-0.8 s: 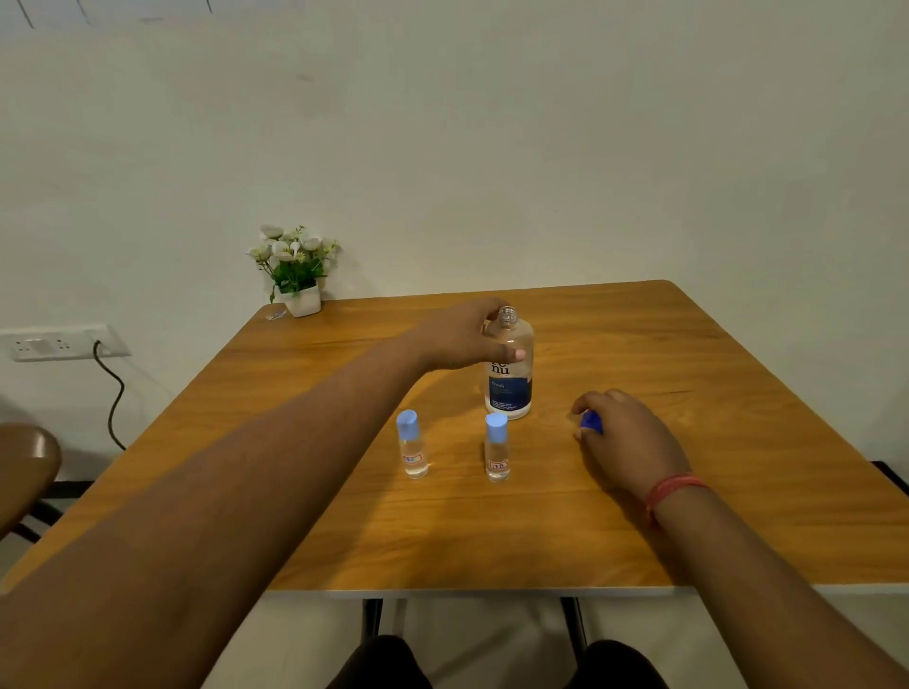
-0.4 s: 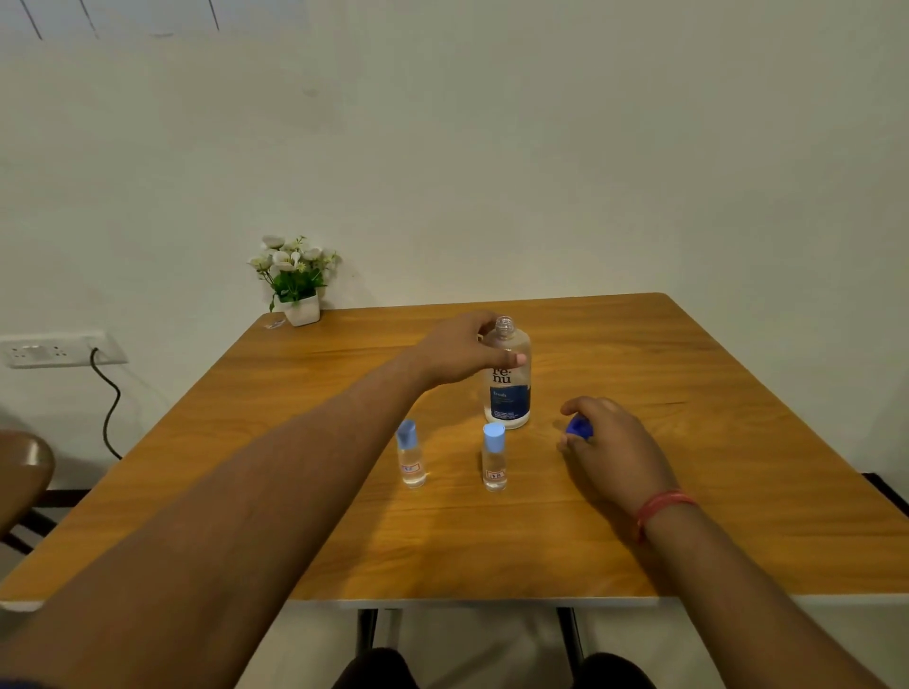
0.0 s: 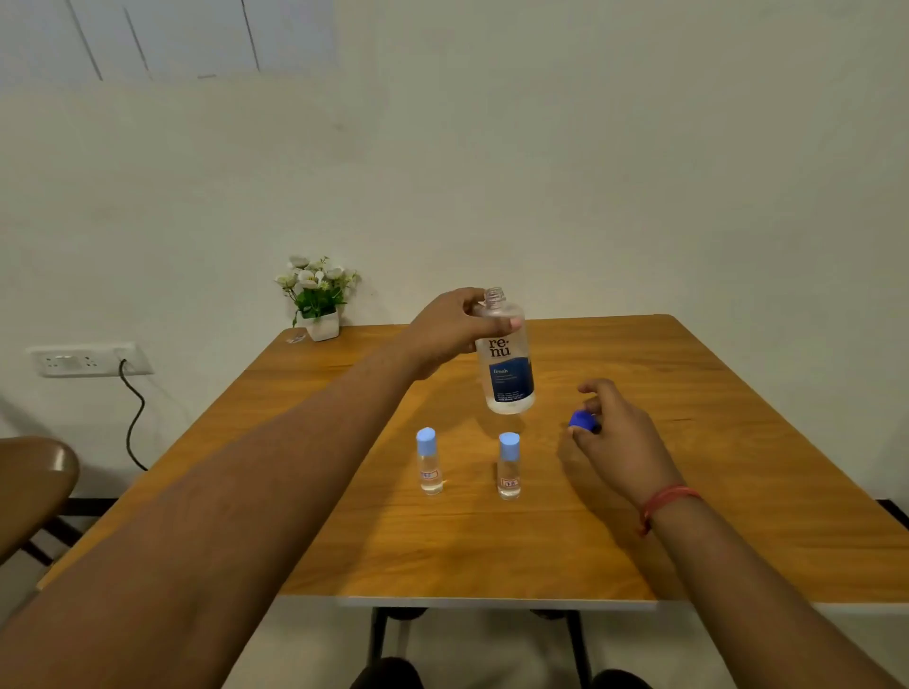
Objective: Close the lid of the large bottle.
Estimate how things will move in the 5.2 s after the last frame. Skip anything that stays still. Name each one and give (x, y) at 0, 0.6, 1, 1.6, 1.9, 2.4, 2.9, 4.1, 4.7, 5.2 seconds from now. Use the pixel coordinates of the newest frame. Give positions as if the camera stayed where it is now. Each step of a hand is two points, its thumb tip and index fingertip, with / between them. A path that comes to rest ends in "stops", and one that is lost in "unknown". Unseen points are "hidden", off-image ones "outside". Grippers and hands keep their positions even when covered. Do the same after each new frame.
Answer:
large clear Renu bottle: (504, 355) (446, 326) (446, 329) (483, 332) (481, 333) (485, 338) (481, 322) (486, 327) (489, 332) (482, 337)
dark blue bottle cap: (582, 420) (531, 293) (527, 234) (480, 196) (478, 207) (488, 220) (479, 193) (490, 199) (491, 206) (483, 208)
left hand: (517, 322)/(502, 301) (445, 220)/(467, 255) (382, 194)/(463, 234) (420, 201)/(484, 216) (417, 198)/(479, 211) (423, 209)/(491, 218) (419, 190)/(484, 200) (429, 194)/(491, 206) (430, 191)/(498, 202) (422, 193)/(489, 211)
right hand: (576, 429)/(578, 386) (515, 301)/(537, 264) (503, 245)/(536, 196) (490, 195)/(449, 188) (492, 204)/(449, 198) (457, 210)/(482, 211) (490, 179)/(456, 175) (486, 168)/(460, 174) (455, 176)/(471, 179) (473, 200)/(455, 196)

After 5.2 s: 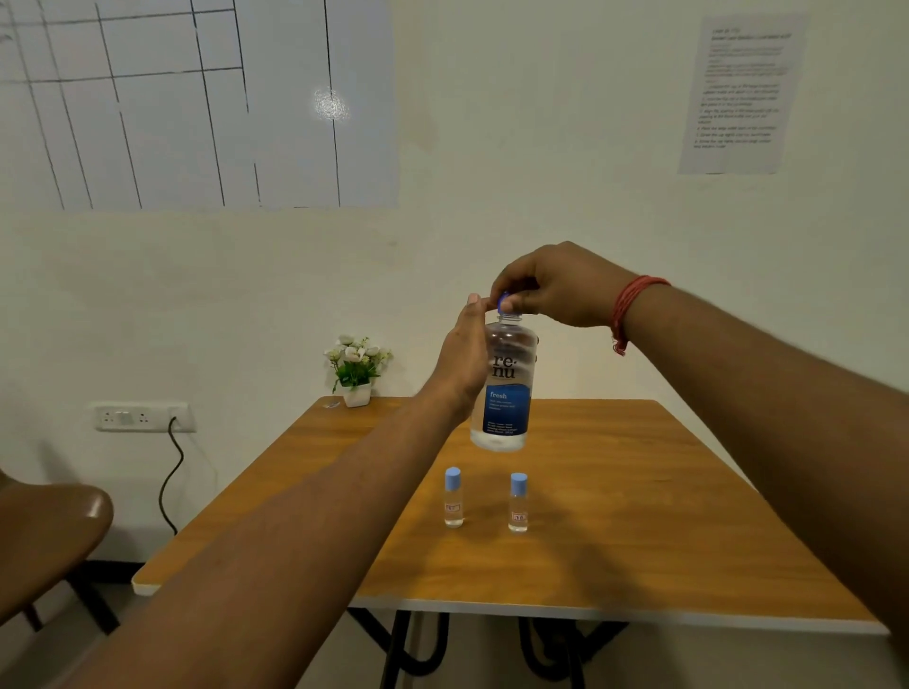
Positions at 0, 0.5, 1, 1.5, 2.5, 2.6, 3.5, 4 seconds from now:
large clear Renu bottle: (504, 384) (504, 386) (497, 379) (499, 377) (488, 412) (488, 414) (485, 429) (486, 434)
dark blue bottle cap: (508, 304) (508, 308) (498, 303) (498, 313) (489, 369) (488, 373) (486, 389) (487, 395)
left hand: (472, 294)/(510, 306) (470, 299)/(509, 310) (465, 300)/(500, 307) (469, 309)/(497, 315) (471, 392)/(477, 390) (471, 396)/(476, 395) (468, 412)/(475, 409) (468, 416)/(477, 413)
right hand: (503, 299)/(492, 297) (489, 308)/(506, 306) (500, 285)/(511, 269) (487, 379)/(515, 319) (480, 424)/(498, 372) (478, 427)/(496, 375) (478, 441)/(491, 392) (478, 445)/(487, 400)

